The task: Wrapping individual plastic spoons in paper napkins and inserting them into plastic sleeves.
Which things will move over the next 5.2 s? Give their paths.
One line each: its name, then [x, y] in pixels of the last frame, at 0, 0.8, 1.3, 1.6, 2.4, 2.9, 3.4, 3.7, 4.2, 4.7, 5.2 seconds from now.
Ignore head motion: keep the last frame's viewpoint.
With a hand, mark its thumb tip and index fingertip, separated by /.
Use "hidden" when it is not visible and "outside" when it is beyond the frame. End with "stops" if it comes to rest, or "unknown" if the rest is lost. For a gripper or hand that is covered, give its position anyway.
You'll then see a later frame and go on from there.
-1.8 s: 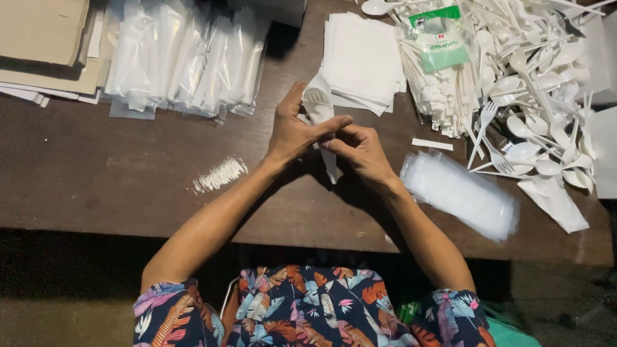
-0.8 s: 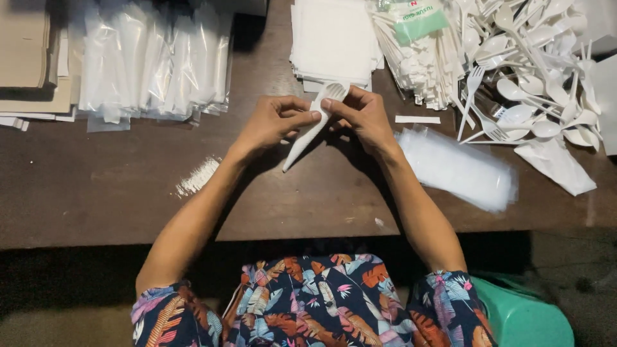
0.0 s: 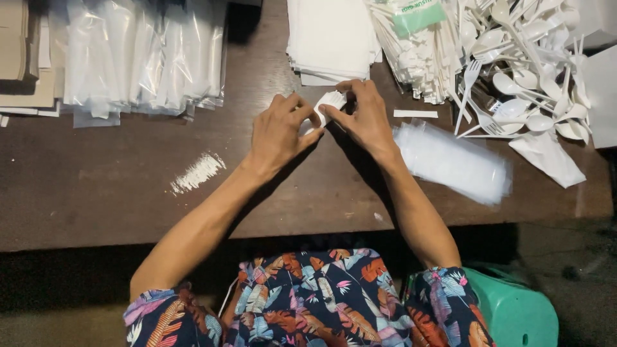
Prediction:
napkin-wrapped spoon and fork bundle: [313, 118] [307, 126] [307, 126] [307, 126] [307, 126] [307, 126] [307, 126] [302, 132] [305, 133] stops
clear plastic sleeve: [453, 164] [453, 157] [433, 137] [368, 83] [267, 81] [254, 78] [237, 72] [234, 77] [239, 83] [244, 82] [252, 85]
left hand: [321, 132]/[315, 126] [432, 140]/[432, 88] [396, 115]/[387, 110] [354, 66]/[344, 61] [291, 73]/[272, 55] [279, 106]/[257, 52] [254, 63]/[248, 48] [241, 58]/[241, 47] [254, 67]/[245, 58] [257, 56]/[255, 58] [262, 62]/[259, 61]
right hand: [322, 109]/[339, 87] [435, 131]/[436, 127] [423, 126]/[417, 120] [418, 92]/[416, 91] [305, 82]/[311, 21] [298, 72]/[318, 65] [300, 70]/[298, 54] [316, 120]/[305, 87] [315, 119]/[301, 89] [315, 124]/[303, 98] [322, 123]/[316, 102]

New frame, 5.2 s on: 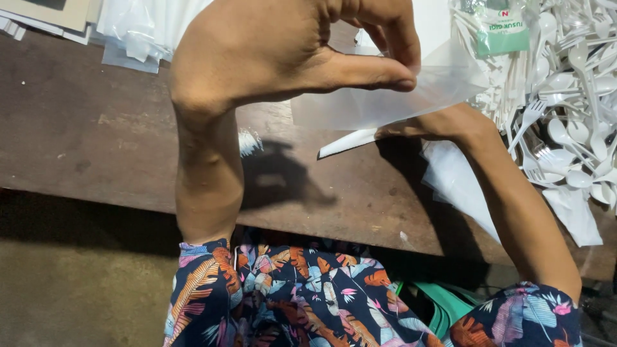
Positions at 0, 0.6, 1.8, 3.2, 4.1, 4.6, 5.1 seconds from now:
napkin-wrapped spoon and fork bundle: [361, 138] [362, 128] outside outside [603, 45] [573, 69] [562, 82]
clear plastic sleeve: [386, 96] [389, 100] [402, 69] [372, 3] [386, 7] [381, 27] [382, 47]
left hand: [417, 78]/[408, 72] [418, 81]/[411, 74] [486, 45]/[460, 38] outside [389, 56]/outside [379, 47]/outside [382, 77]/[399, 41]
right hand: [381, 132]/[376, 106] [385, 132]/[385, 124] [437, 55]/[474, 28] [590, 41]/[613, 12] outside [612, 111]/outside [593, 116]/[595, 79]

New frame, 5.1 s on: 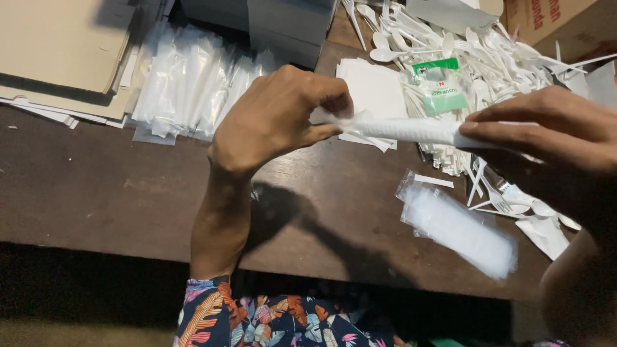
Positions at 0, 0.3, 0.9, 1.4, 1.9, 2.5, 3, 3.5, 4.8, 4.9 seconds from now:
napkin-wrapped spoon and fork bundle: [434, 132] [431, 129] [429, 113] [409, 107] [373, 139] [357, 145] [355, 147] [365, 143] [353, 148] [348, 146]
clear plastic sleeve: [333, 118] [334, 109] [343, 118] [357, 133] [366, 141] [357, 145] [355, 145] [365, 141] [356, 144] [352, 142]
paper-wrapped toothpick: [434, 180] [434, 180] [434, 180] [434, 180] [434, 180] [434, 180] [434, 180] [434, 180] [444, 173] [451, 171]
left hand: [337, 137]/[343, 114] [342, 129]/[344, 96] [362, 142]/[371, 121] [378, 139]/[381, 116] [401, 140]/[405, 108] [397, 132]/[406, 94] [408, 139]/[412, 87] [404, 143]/[398, 98] [384, 139]/[386, 121] [382, 140]/[382, 119]
right hand: [468, 152]/[459, 129] [466, 153]/[460, 134] [438, 133]/[444, 93] [437, 116]/[428, 73] [403, 123]/[407, 109] [401, 127]/[401, 113] [395, 122]/[399, 109] [412, 91]/[415, 92] [435, 180]/[443, 175] [453, 174]/[460, 175]

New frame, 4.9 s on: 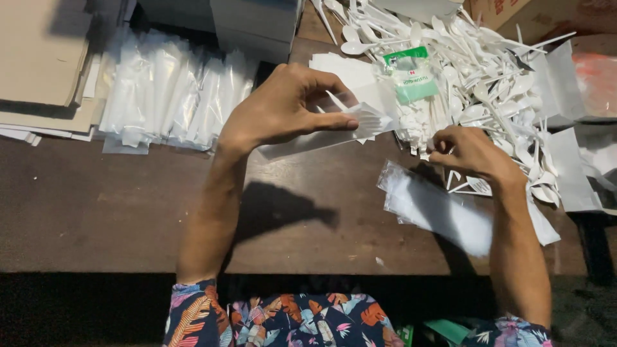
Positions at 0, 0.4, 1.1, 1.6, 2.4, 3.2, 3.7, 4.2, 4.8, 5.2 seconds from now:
napkin-wrapped spoon and fork bundle: [323, 137] [324, 138] [352, 129] [358, 122] [361, 114] [363, 106] [308, 93] [243, 102] [232, 103] [232, 103]
clear plastic sleeve: [326, 133] [326, 133] [350, 126] [356, 119] [359, 109] [359, 102] [306, 92] [240, 107] [232, 104] [232, 104]
paper-wrapped toothpick: [428, 156] [437, 97] [381, 68] [363, 67] [349, 69] [329, 128] hidden hidden hidden hidden
left hand: [354, 129]/[353, 108] [353, 127]/[354, 105] [379, 110]/[369, 100] [377, 94]/[373, 83] [373, 82]/[367, 68] [371, 83]/[362, 61] [305, 50]/[301, 49] [223, 93]/[216, 83] [169, 87]/[169, 80] [255, 86]/[250, 82]
right hand: [430, 159]/[436, 159] [447, 107]/[453, 91] [404, 57]/[417, 48] [391, 42]/[390, 33] [360, 38]/outside [378, 54]/[383, 37] [337, 24]/[339, 5] [243, 54]/[253, 51] [200, 55]/[216, 48] [363, 121]/[362, 115]

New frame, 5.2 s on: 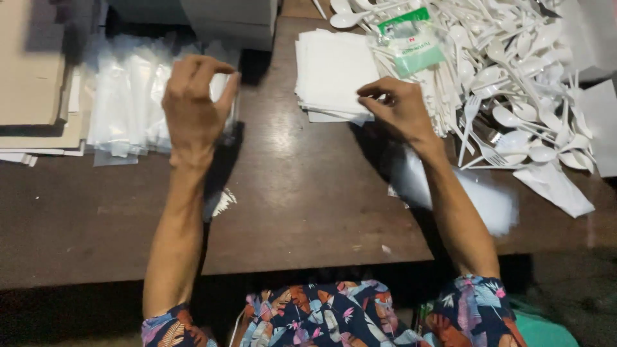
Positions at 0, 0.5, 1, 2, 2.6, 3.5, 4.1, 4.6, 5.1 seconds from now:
white paper napkin: [336, 71] [336, 71] [341, 70] [338, 84] [350, 76] [346, 73] [369, 56] [330, 182] [325, 186]
left hand: [236, 76]/[228, 73] [325, 112]/[333, 100] [320, 93]/[325, 89] [326, 124]/[325, 91] [315, 94]/[305, 74] [314, 105]/[314, 69] [315, 99]/[320, 86] [327, 144]/[334, 125] [314, 207]/[316, 162]
right hand: [359, 100]/[358, 93] [370, 122]/[370, 100] [357, 112]/[353, 99] [359, 119]/[357, 114] [377, 70]/[381, 65] [370, 91]/[366, 86] [403, 88]/[398, 74] [351, 219]/[341, 211] [334, 210]/[324, 166]

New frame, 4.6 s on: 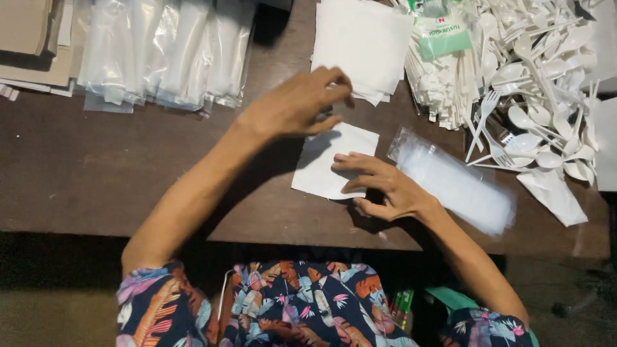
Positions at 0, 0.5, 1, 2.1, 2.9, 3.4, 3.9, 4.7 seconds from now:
white paper napkin: [335, 161] [328, 165] [322, 169] stops
white plastic spoon: hidden hidden hidden hidden [508, 45] [407, 21] [397, 37] [319, 162]
white plastic fork: hidden hidden hidden hidden hidden [525, 61] [406, 43] [322, 164]
left hand: [336, 120]/[347, 101] [314, 185]/[322, 139] [334, 193]/[341, 134] [485, 81]/[487, 83] [528, 39]/[523, 12] [396, 36]/outside [399, 54]/outside [308, 134]/[311, 128]
right hand: [351, 201]/[341, 192] [334, 191]/[330, 144] [420, 126]/[428, 104] [517, 91]/[529, 68] [513, 94]/[520, 83] [494, 72]/[503, 58] [407, 58]/[413, 47] [325, 156]/[329, 150]

